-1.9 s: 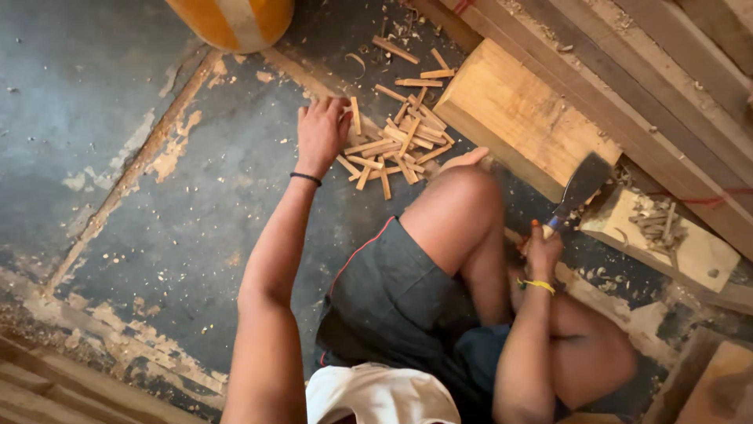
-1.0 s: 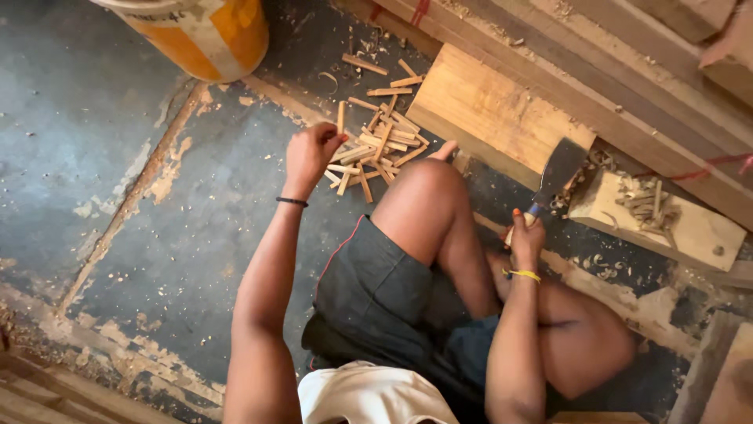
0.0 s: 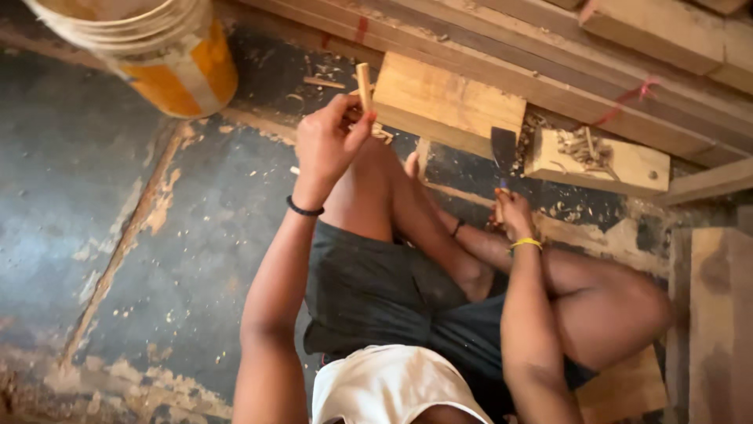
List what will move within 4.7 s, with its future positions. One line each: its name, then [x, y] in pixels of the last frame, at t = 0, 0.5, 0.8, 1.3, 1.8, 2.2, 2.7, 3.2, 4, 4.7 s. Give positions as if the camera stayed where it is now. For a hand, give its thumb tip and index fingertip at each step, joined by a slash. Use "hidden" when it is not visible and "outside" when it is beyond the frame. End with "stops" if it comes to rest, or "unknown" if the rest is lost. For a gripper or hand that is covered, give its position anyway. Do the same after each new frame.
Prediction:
wide-blade scraper with wooden handle: [504, 175] [451, 128] [473, 127] [529, 140] [495, 160] [494, 161] [490, 169] [491, 171] [490, 168] [483, 160]
small wooden stick: [365, 90] [418, 96] [421, 103] [484, 113] [472, 104] [468, 101] [472, 100] stops
left hand: [372, 111]/[362, 102] [419, 113]/[411, 108] [423, 120]/[414, 117] [483, 125]/[470, 126] [473, 109]/[462, 110] [470, 107]/[460, 108] [474, 106]/[464, 105] [478, 106]/[466, 108] [515, 126]/[508, 114] [515, 159]/[500, 158]
right hand: [497, 190]/[496, 197] [444, 155]/[459, 140] [471, 155]/[482, 134] [516, 168]/[535, 152] [488, 182]/[487, 181] [485, 188]/[481, 195] [474, 198]/[473, 203] [480, 202]/[479, 203] [492, 186]/[485, 189] [488, 187]/[477, 194]

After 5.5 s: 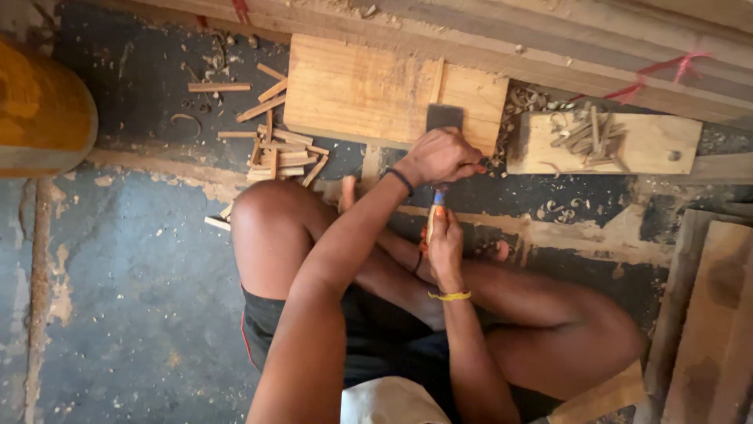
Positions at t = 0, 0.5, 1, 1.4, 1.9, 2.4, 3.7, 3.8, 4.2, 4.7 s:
wide-blade scraper with wooden handle: [440, 172] [439, 149] [445, 133] [473, 145] [470, 167] [472, 171] [441, 175] stops
left hand: [479, 170]/[465, 164] [479, 148]/[465, 144] [489, 121]/[475, 116] [451, 138]/[450, 124] [425, 116]/[425, 85] [428, 109]/[419, 82] [489, 176]/[471, 169] [490, 175]/[470, 169] [487, 172]/[472, 170] [488, 165]/[469, 163]
right hand: [440, 209]/[430, 216] [439, 188]/[428, 201] [444, 163]/[431, 174] [474, 180]/[455, 184] [466, 198]/[455, 204] [470, 204]/[457, 212] [452, 209]/[439, 216] stops

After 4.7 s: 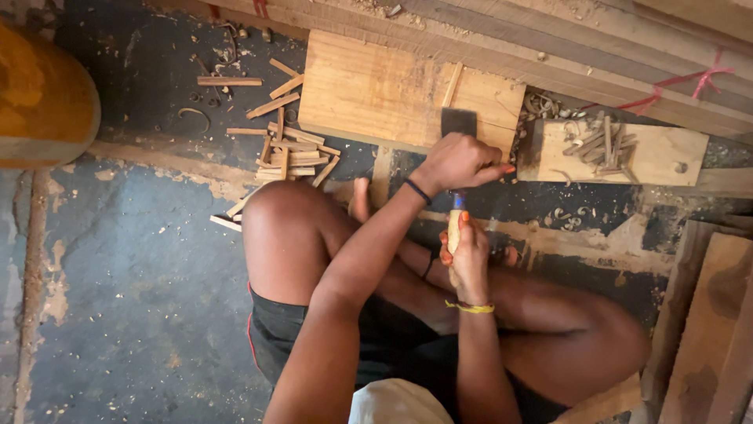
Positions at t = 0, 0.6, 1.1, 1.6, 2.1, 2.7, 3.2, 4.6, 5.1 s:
wide-blade scraper with wooden handle: [458, 179] [451, 174] [447, 166] [456, 134] [465, 131] [499, 162] [494, 182] [475, 183] [469, 180]
left hand: [509, 171]/[488, 168] [496, 167]/[478, 162] [495, 159]/[474, 156] [506, 127]/[487, 125] [515, 127]/[501, 120] [443, 114]/[443, 83] [445, 104]/[440, 87] [450, 107]/[451, 66] [514, 188]/[514, 157]
right hand: [468, 214]/[450, 221] [450, 209]/[436, 221] [446, 203]/[434, 213] [458, 170]/[445, 185] [469, 159]/[454, 172] [501, 200]/[480, 208] [493, 212]/[478, 219] [477, 215]/[462, 223] [473, 214]/[459, 218]

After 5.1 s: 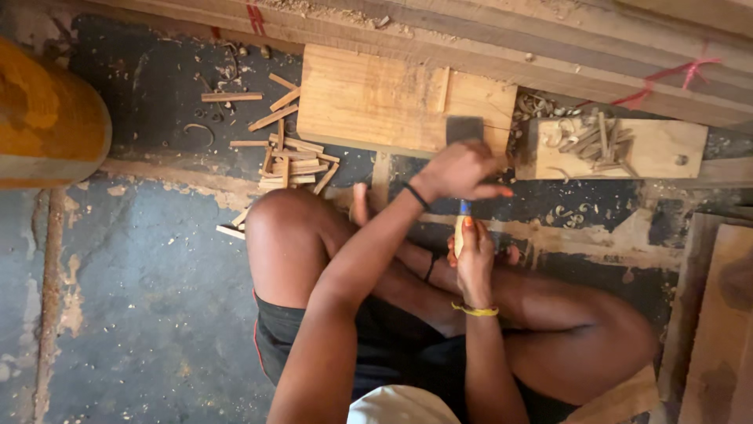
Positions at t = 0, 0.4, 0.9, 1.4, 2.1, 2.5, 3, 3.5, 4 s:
wide-blade scraper with wooden handle: [465, 185] [458, 181] [454, 180] [450, 165] [458, 130] [469, 164] [471, 186] [467, 179] [463, 179]
left hand: [508, 191]/[507, 161] [502, 180]/[483, 172] [497, 178]/[470, 173] [490, 159]/[468, 152] [504, 131]/[490, 123] [514, 165]/[506, 161] [514, 190]/[499, 183] [509, 177]/[493, 175] [502, 170]/[484, 171]
right hand: [470, 218]/[457, 223] [466, 214]/[454, 222] [461, 215]/[449, 223] [450, 199]/[438, 209] [464, 166]/[449, 178] [479, 195]/[463, 206] [482, 217]/[468, 227] [478, 211]/[465, 220] [471, 211]/[458, 220]

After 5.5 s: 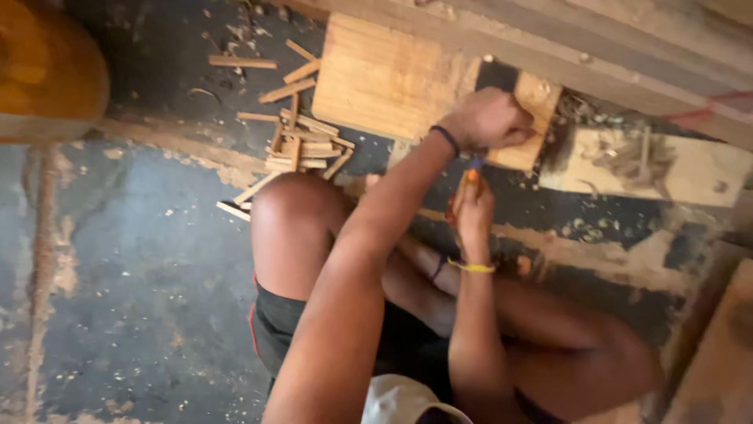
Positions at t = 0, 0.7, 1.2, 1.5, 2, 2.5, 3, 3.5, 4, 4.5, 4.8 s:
wide-blade scraper with wooden handle: [482, 138] [505, 167] [497, 187] [500, 188] [488, 192] [481, 191] [480, 191] [480, 189] [477, 188] [475, 178] [478, 148]
left hand: [526, 138]/[508, 134] [462, 123]/[465, 85] [470, 123]/[467, 99] [475, 118]/[467, 83] [532, 200]/[528, 179] [525, 187]/[504, 180] [523, 185]/[502, 179] [525, 179]/[500, 176] [520, 178]/[498, 174] [519, 164]/[501, 159] [521, 131]/[503, 128]
right hand: [475, 177]/[460, 189] [503, 197]/[483, 204] [493, 219]/[477, 226] [495, 221]/[479, 229] [492, 229]/[476, 235] [485, 226]/[470, 233] [485, 225]/[470, 233] [484, 225]/[470, 229] [480, 224]/[465, 230] [474, 214]/[459, 228] [473, 184]/[458, 196]

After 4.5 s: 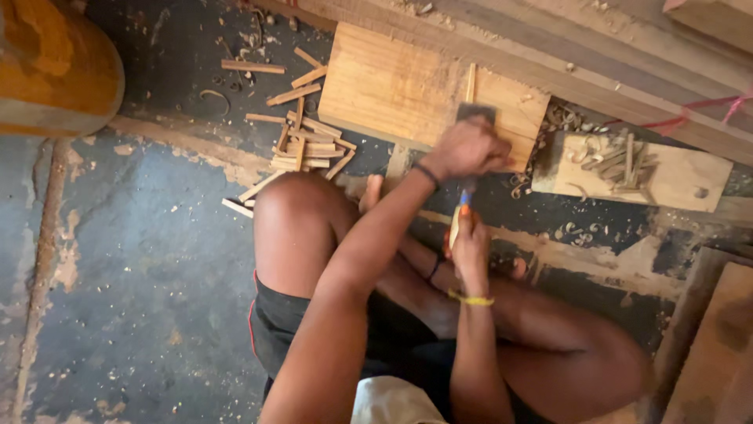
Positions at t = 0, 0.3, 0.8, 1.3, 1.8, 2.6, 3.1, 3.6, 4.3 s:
wide-blade scraper with wooden handle: [468, 175] [472, 147] [491, 150] [487, 180] [478, 187] [473, 180] [474, 141] [490, 144] [502, 181]
left hand: [510, 162]/[493, 157] [512, 131]/[495, 129] [536, 148]/[520, 144] [523, 182]/[512, 177] [522, 175]/[501, 171] [511, 166]/[499, 162] [514, 132]/[499, 129] [506, 126]/[503, 115] [466, 119]/[466, 89]
right hand: [467, 210]/[453, 224] [466, 182]/[452, 194] [492, 181]/[468, 191] [492, 208]/[476, 217] [486, 218]/[471, 224] [473, 212]/[459, 224] [468, 184]/[457, 200] [488, 180]/[470, 189] [491, 213]/[477, 222]

